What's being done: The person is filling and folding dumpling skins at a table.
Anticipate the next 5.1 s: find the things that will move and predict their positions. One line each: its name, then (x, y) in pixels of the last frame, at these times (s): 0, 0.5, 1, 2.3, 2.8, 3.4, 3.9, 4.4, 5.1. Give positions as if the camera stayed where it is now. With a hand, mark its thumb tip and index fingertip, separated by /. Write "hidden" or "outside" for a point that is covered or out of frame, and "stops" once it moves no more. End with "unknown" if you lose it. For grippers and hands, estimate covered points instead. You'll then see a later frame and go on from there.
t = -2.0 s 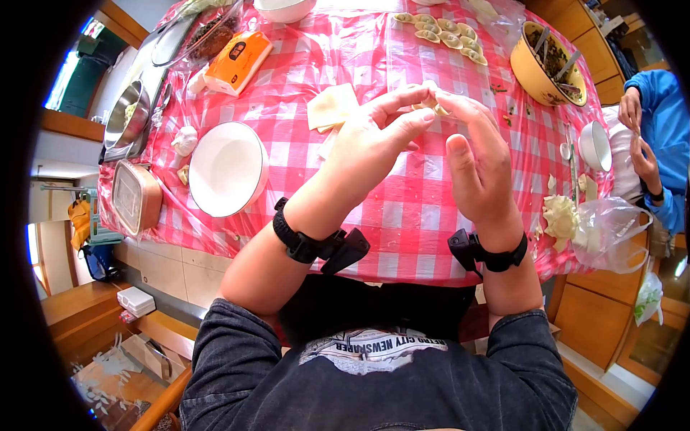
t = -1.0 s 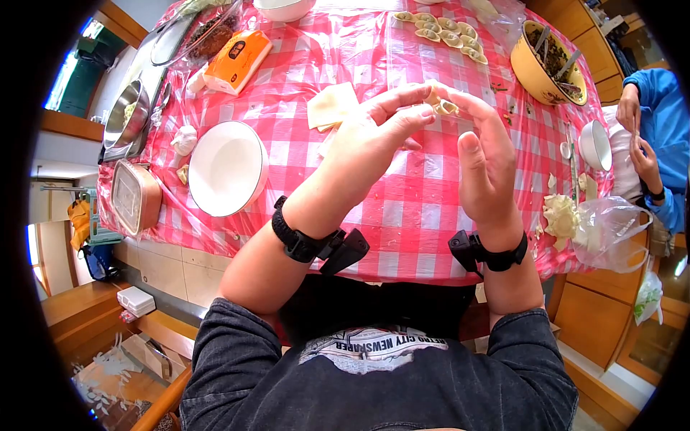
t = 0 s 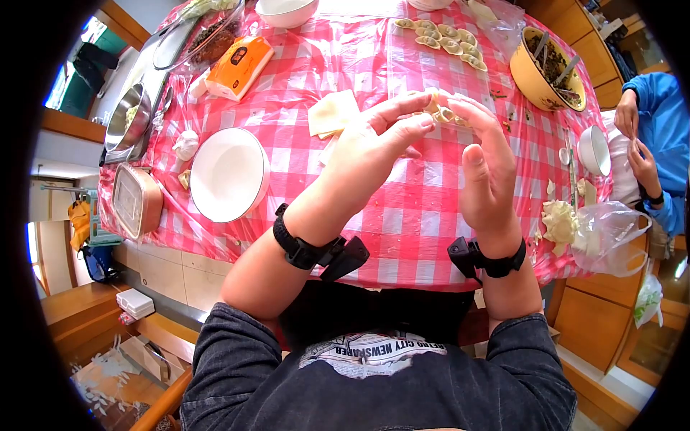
right hand: (465, 141)/(455, 104) (456, 142)/(449, 105) (451, 143)/(448, 104) (444, 144)/(443, 106) (439, 145)/(440, 106) stops

